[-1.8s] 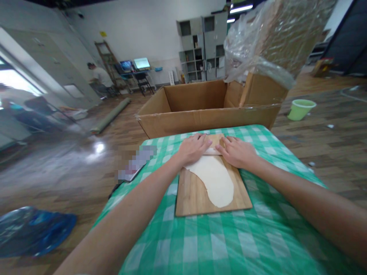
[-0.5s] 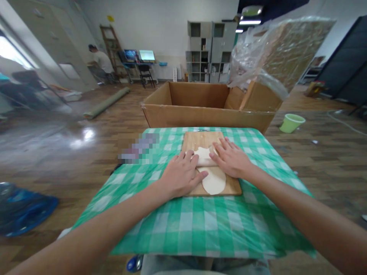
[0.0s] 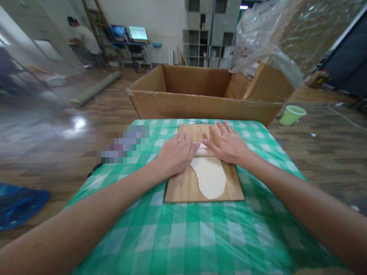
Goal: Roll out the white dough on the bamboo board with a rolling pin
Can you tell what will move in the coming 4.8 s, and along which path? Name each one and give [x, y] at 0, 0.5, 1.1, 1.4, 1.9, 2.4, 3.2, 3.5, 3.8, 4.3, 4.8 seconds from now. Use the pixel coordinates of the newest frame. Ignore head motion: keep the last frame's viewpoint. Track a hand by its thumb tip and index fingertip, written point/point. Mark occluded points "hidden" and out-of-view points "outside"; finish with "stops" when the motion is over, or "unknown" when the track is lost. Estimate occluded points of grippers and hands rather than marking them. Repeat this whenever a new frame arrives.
wooden rolling pin: [203, 151] [201, 143] [199, 156] [199, 167] [202, 155] [203, 145] [195, 157] [195, 168] [195, 173] [201, 156] [203, 143]
flat white dough: [209, 173] [207, 167] [203, 166] [207, 167] [211, 165] [212, 165] [205, 163] [202, 167] [203, 169] [207, 166] [206, 162]
right hand: [204, 142]/[211, 126] [204, 130]/[206, 122] [201, 164]/[209, 144] [222, 172]/[220, 157] [211, 138]/[209, 131] [202, 118]/[201, 119] [208, 152]/[211, 139] [210, 181]/[214, 151] [211, 197]/[215, 162] [210, 156]/[210, 140] [210, 134]/[210, 128]

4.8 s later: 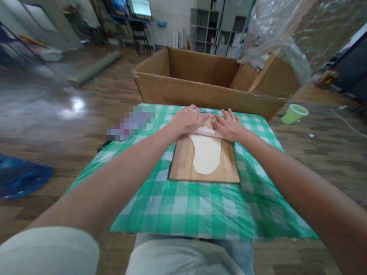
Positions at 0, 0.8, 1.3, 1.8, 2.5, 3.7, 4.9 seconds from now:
wooden rolling pin: [205, 132] [199, 151] [196, 163] [195, 173] [200, 182] [232, 113] [237, 107]
flat white dough: [206, 150] [203, 151] [204, 158] [204, 157] [207, 158] [209, 160] [223, 92]
left hand: [208, 117]/[201, 113] [203, 167]/[196, 148] [205, 186]/[195, 159] [203, 188]/[202, 167] [200, 190]/[206, 180] [198, 181]/[199, 174] [209, 108]/[207, 110]
right hand: [212, 123]/[213, 118] [209, 162]/[215, 142] [209, 186]/[215, 155] [211, 191]/[214, 161] [214, 190]/[214, 174] [233, 138]/[240, 145] [240, 125]/[238, 128]

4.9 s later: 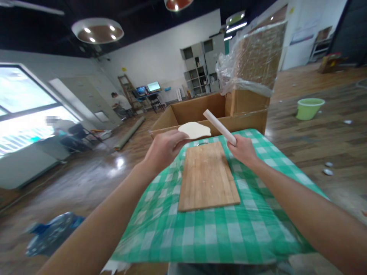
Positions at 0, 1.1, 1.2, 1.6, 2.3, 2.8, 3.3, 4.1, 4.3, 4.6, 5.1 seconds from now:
wooden rolling pin: [222, 130] [221, 126] [222, 127] [214, 128] [215, 126] [213, 126] [220, 123] [226, 125] [230, 129] [223, 130] [233, 128]
flat white dough: [195, 131] [208, 169] stops
left hand: [188, 144]/[190, 144] [203, 166]/[203, 159] [201, 164]/[203, 160] [199, 166]/[202, 164] stops
right hand: [230, 143]/[231, 146] [215, 145]/[224, 152] [210, 143]/[221, 149] [204, 137]/[216, 144] [206, 139]/[216, 143] [205, 141]/[214, 145] [209, 135]/[219, 139] [215, 134]/[225, 139] [218, 137]/[228, 142] [211, 145]/[221, 149] [219, 134]/[229, 138]

